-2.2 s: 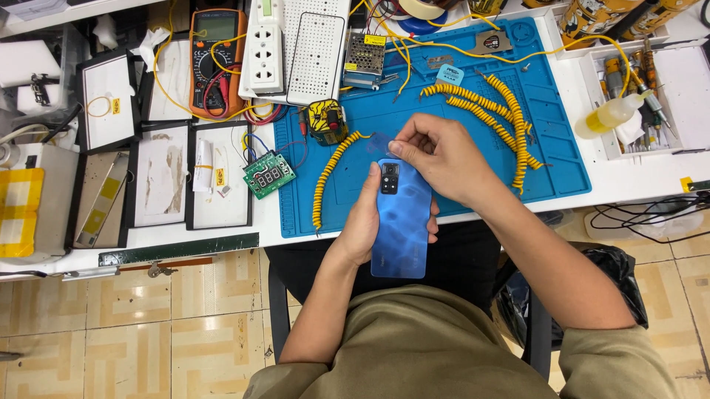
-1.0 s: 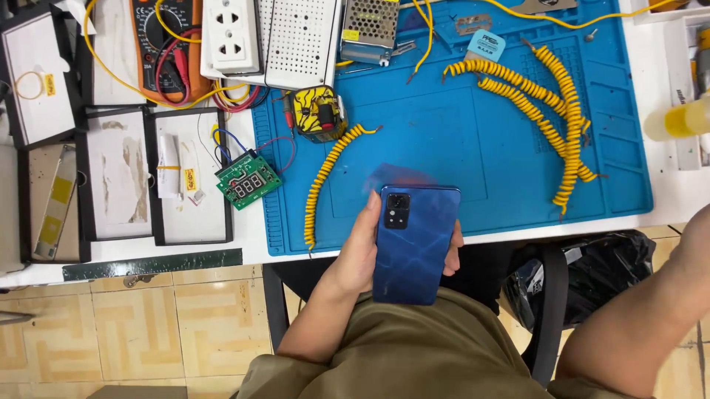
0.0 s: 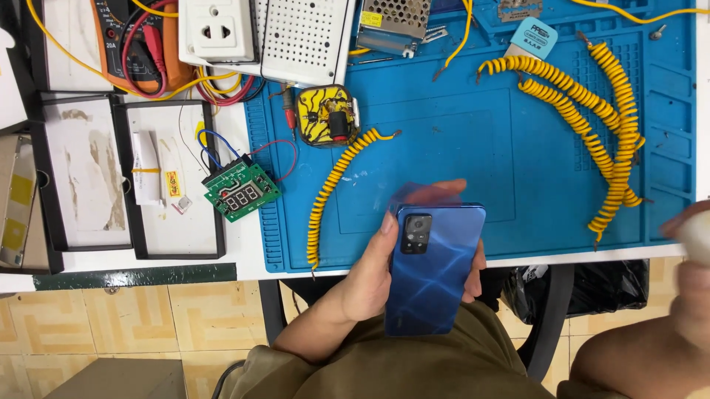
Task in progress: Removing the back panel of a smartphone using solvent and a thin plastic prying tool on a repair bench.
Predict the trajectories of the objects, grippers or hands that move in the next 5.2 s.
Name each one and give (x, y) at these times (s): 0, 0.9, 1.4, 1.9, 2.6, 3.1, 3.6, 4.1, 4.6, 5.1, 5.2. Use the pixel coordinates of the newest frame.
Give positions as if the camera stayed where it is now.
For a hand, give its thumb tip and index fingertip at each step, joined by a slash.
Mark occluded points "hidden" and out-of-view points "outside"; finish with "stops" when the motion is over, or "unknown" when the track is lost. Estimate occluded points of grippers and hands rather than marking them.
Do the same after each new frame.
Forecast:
thin translucent plastic prying card: (422, 195) (417, 192) (408, 170) (425, 175) (433, 180) (431, 174) (421, 174) (419, 176) stops
solvent squeeze bottle with yellow label: hidden (554, 252) outside outside stops
left hand: (391, 212)/(463, 184) (393, 207)/(475, 196) (389, 188)/(462, 186) (396, 194)/(480, 188) (406, 189)/(491, 254) (406, 188)/(488, 247) stops

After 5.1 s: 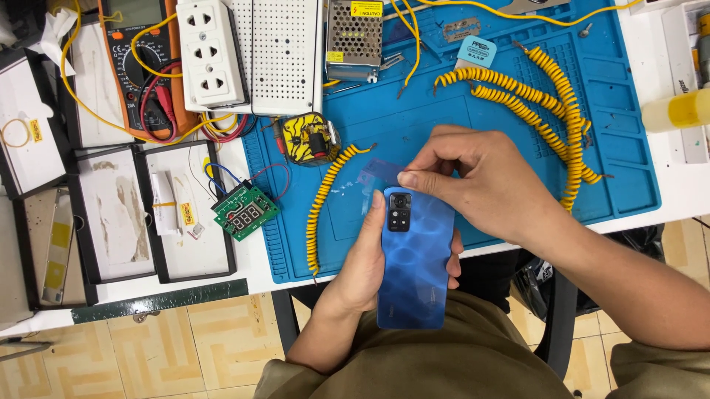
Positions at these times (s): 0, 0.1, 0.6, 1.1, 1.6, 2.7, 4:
thin translucent plastic prying card: (383, 174) (383, 174) (377, 171) (389, 160) (392, 162) (378, 167) (434, 168)
right hand: (401, 178)/(405, 186) (400, 178)/(406, 187) (392, 178)/(400, 189) (400, 175)/(406, 185) (402, 179)/(410, 187) (386, 178)/(396, 187) (417, 190)/(422, 187)

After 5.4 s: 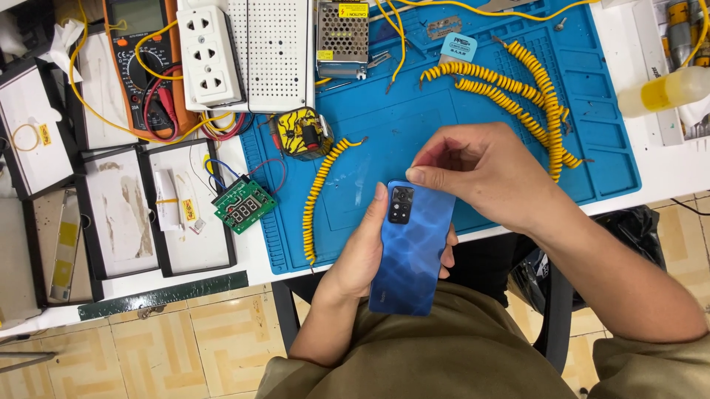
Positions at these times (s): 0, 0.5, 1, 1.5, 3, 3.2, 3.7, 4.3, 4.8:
thin translucent plastic prying card: (426, 156) (408, 152) (397, 150) (388, 151) (375, 157) (374, 153) (375, 154) (366, 167) (365, 171)
right hand: (408, 176)/(414, 176) (393, 172)/(399, 174) (383, 170)/(393, 175) (378, 170)/(389, 177) (378, 181)/(384, 178) (379, 183)/(383, 176) (386, 171)/(391, 175) (380, 177)/(387, 180) (382, 179)/(388, 182)

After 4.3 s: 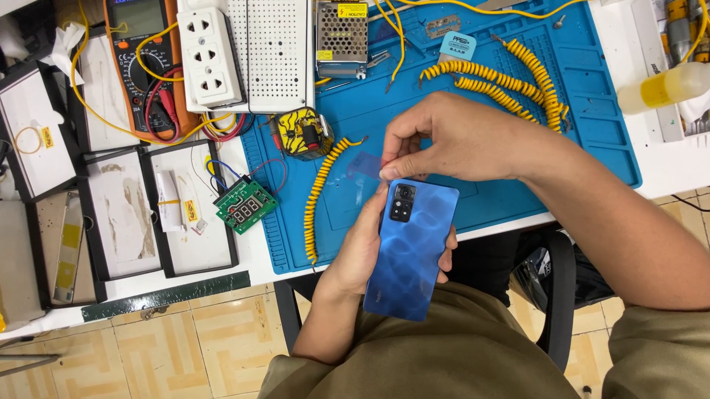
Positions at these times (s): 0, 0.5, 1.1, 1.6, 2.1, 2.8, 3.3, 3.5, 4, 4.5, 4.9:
blue smartphone: (410, 250) (410, 249) (407, 247) (409, 244) (408, 246) (413, 230) (416, 225) (419, 224) (433, 220) stops
thin translucent plastic prying card: (367, 167) (366, 172) (360, 167) (364, 163) (368, 164) (359, 152) (378, 142) (381, 140) (402, 133) (407, 133) (401, 156)
solvent squeeze bottle with yellow label: (663, 89) (663, 89) (697, 89) (519, 192) (457, 182) (709, 76) (680, 76) stops
left hand: (389, 179)/(456, 217) (391, 181)/(456, 217) (384, 185)/(433, 167) (384, 182)/(439, 169) (386, 181)/(452, 205) (379, 182)/(421, 151) (387, 174)/(433, 148) (393, 169)/(457, 177) (411, 166)/(471, 178) (412, 169)/(472, 178) (415, 171)/(470, 180)
right hand: (381, 178)/(388, 181) (383, 180)/(389, 183) (654, 85)/outside (497, 218)/(486, 156) (452, 202)/(425, 157) (682, 81)/outside (607, 137)/(593, 127) (410, 141)/(395, 126) (416, 142)/(420, 144) (420, 145)/(426, 148) (418, 156)/(424, 160)

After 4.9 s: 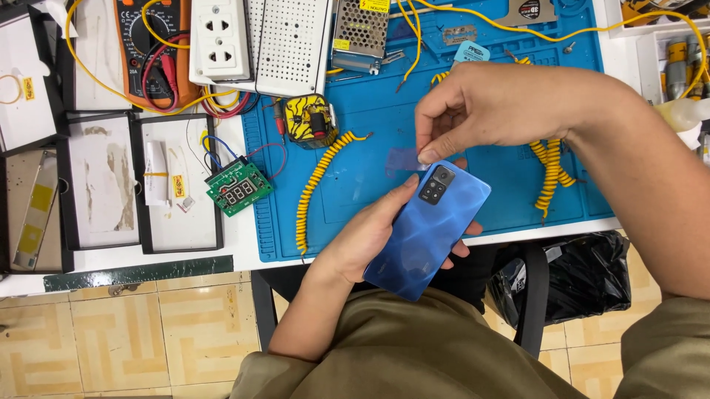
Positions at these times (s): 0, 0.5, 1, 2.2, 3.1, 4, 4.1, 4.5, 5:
blue smartphone: (427, 229) (426, 232) (422, 224) (412, 187) (408, 188) (407, 190) (407, 189) (412, 192) (412, 183)
thin translucent plastic prying card: (405, 161) (405, 179) (408, 168) (447, 156) (437, 164) (421, 170) (431, 167) (486, 146) (481, 177)
left hand: (417, 177)/(468, 193) (418, 179)/(465, 178) (396, 170)/(450, 179) (398, 195)/(397, 162) (400, 206)/(394, 179) (392, 207)/(388, 180) (390, 208)/(386, 180) (408, 219)/(390, 187) (400, 222)/(386, 164)
right hand: (422, 162)/(427, 167) (422, 172)/(430, 179) (421, 161)/(429, 167) (465, 166)/(465, 161) (446, 168)/(453, 162) (448, 172)/(441, 169) (455, 172)/(449, 168) (483, 156)/(484, 151) (496, 187)/(492, 164)

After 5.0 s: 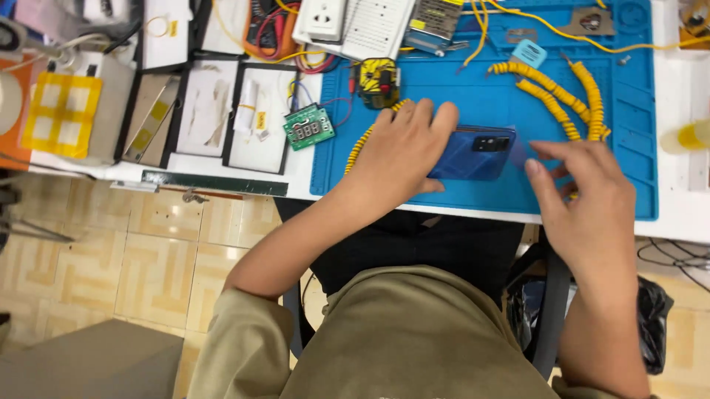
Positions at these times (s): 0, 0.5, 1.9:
blue smartphone: (457, 153) (471, 133) (447, 146)
left hand: (438, 192)/(439, 128) (474, 179)/(443, 123) (440, 177)/(422, 127)
right hand: (533, 162)/(534, 142) (557, 174)/(568, 130) (496, 123)/(483, 91)

